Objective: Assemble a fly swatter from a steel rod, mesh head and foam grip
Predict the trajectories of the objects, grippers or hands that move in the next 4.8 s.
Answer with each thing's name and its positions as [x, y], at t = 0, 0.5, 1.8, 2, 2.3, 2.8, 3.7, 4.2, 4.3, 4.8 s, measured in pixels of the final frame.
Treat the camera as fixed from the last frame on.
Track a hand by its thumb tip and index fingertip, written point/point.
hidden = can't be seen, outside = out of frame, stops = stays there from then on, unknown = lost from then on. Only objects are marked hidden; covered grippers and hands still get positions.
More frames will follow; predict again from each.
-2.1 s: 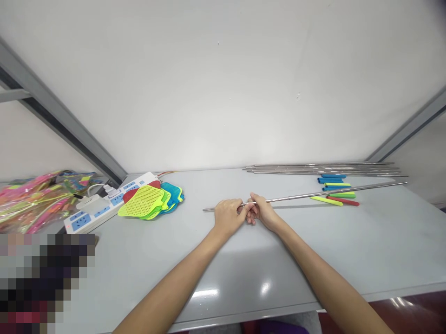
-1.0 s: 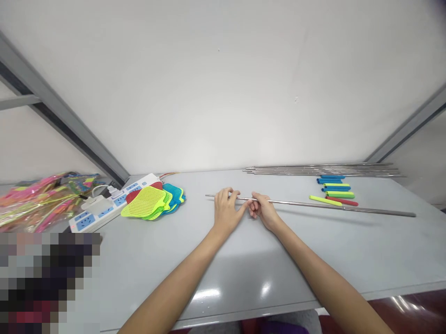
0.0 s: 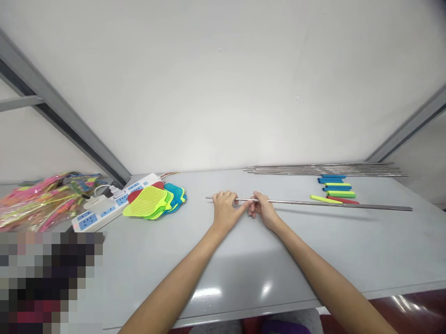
long steel rod: [305, 202] [303, 201] [296, 202] [296, 202] [308, 205] [309, 204] [314, 202] [308, 202] stops
left hand: [249, 202]/[238, 206] [245, 201]/[236, 209] [246, 204]/[241, 212] [246, 204]/[241, 211] [248, 204]/[242, 208] [248, 204]/[238, 203] [248, 207]/[232, 215] [244, 204]/[233, 214] stops
right hand: [254, 192]/[252, 208] [253, 193]/[250, 213] [253, 195]/[255, 216] [252, 194]/[255, 216] [250, 198]/[254, 216] [253, 197]/[258, 213] [261, 195]/[263, 213] [259, 194]/[260, 212] [259, 193]/[259, 212] [258, 193]/[257, 212]

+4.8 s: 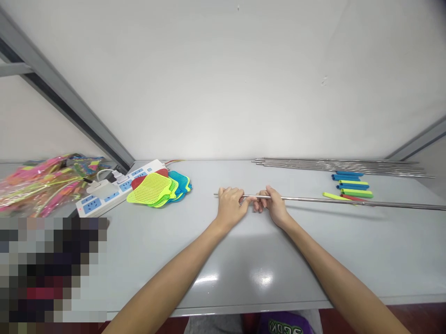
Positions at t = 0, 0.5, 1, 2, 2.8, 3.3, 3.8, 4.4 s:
long steel rod: [326, 200] [322, 195] [320, 200] [325, 203] [331, 193] [323, 195] [336, 193] [336, 191]
left hand: [249, 197]/[242, 205] [254, 196]/[245, 203] [254, 195]/[248, 193] [245, 189]/[244, 183] [248, 195]/[245, 197] [248, 195]/[245, 201] [250, 199]/[246, 209] [252, 200]/[249, 210]
right hand: [268, 186]/[266, 206] [269, 184]/[266, 203] [266, 186]/[264, 200] [272, 186]/[270, 197] [274, 185]/[272, 201] [274, 187]/[274, 204] [270, 189]/[272, 208] [267, 189]/[269, 207]

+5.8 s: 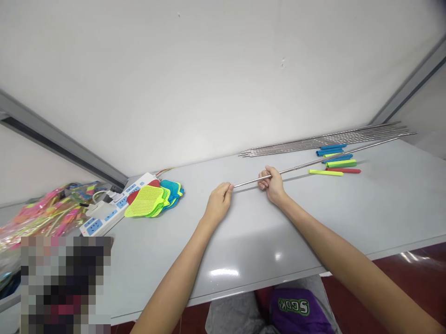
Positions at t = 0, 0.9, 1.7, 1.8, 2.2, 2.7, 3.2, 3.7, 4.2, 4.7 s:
long steel rod: [315, 161] [306, 156] [308, 161] [308, 161] [306, 157] [298, 156] [302, 157] [306, 156] [306, 155] [303, 159]
left hand: [233, 188]/[230, 197] [245, 197]/[246, 209] [242, 194]/[241, 207] [242, 194]/[241, 207] [243, 193]/[245, 206] [246, 196]/[246, 210] [243, 195]/[243, 209] [242, 194]/[241, 208] [242, 193]/[241, 207] [239, 190]/[244, 202]
right hand: [266, 167]/[272, 181] [274, 165]/[277, 180] [267, 170]/[270, 187] [267, 170]/[270, 187] [268, 168]/[271, 183] [267, 167]/[270, 183] [263, 170]/[268, 186] [259, 173]/[263, 189] [256, 174]/[259, 191] [255, 173]/[257, 188]

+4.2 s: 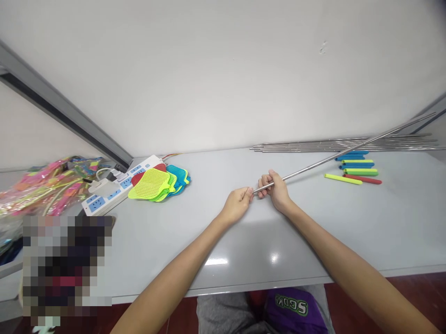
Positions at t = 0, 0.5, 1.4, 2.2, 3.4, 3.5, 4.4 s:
long steel rod: [332, 158] [328, 162] [341, 176] [340, 149] [332, 158] [332, 158] [336, 173]
left hand: [253, 189]/[249, 203] [251, 186]/[253, 198] [246, 182]/[248, 190] [261, 196]/[259, 201] [255, 192]/[261, 203] [255, 193]/[261, 203] [250, 185]/[252, 196]
right hand: [270, 171]/[271, 189] [269, 169]/[269, 186] [265, 172]/[265, 186] [275, 170]/[271, 188] [263, 175]/[266, 194] stops

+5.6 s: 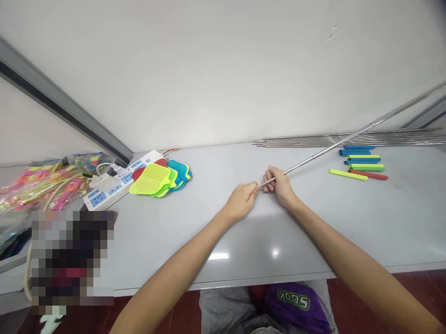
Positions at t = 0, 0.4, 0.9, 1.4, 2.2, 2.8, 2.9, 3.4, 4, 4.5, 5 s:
long steel rod: [345, 140] [344, 155] [339, 153] [347, 167] [347, 186] [342, 170] [342, 173] [342, 175] [329, 172] [313, 173] [299, 170]
left hand: [260, 188]/[259, 199] [259, 186]/[264, 199] [259, 186]/[264, 200] [258, 184]/[259, 194] [252, 179]/[254, 181] [251, 178]/[251, 188] [250, 179]/[250, 189] [250, 177]/[250, 188] [243, 173]/[245, 178] [242, 173]/[238, 170] [252, 175]/[263, 183]
right hand: [270, 167]/[275, 184] [259, 175]/[268, 193] [259, 174]/[266, 197] [259, 173]/[265, 195] [260, 172]/[264, 189] [273, 164]/[276, 184] [273, 165]/[275, 185] [272, 165]/[272, 187] [291, 160]/[286, 169] [309, 161]/[301, 171] [296, 158]/[285, 170]

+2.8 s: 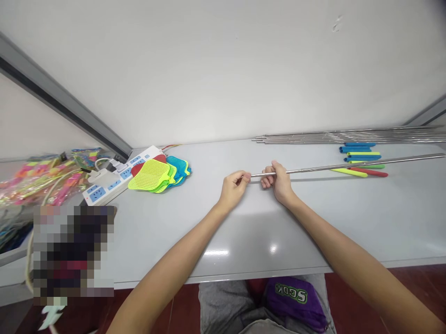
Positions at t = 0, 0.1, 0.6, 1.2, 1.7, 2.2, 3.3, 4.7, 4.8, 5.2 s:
long steel rod: [341, 166] [342, 169] [342, 171] [329, 168] [312, 169] [298, 166] [281, 174] [283, 182] [283, 181] [278, 173]
left hand: [250, 174]/[250, 184] [249, 175]/[249, 185] [249, 173]/[249, 184] [242, 169]/[244, 174] [241, 169]/[237, 166] [251, 171]/[262, 179] [248, 175]/[250, 195] [254, 179]/[250, 201] [253, 178]/[250, 200] [252, 174]/[254, 194]
right hand: [273, 160]/[275, 180] [272, 161]/[274, 181] [271, 161]/[270, 183] [291, 156]/[286, 165] [308, 157]/[301, 168] [295, 155]/[285, 166] [265, 169]/[268, 190] [260, 174]/[257, 199] [260, 173]/[256, 198] [260, 169]/[267, 184]

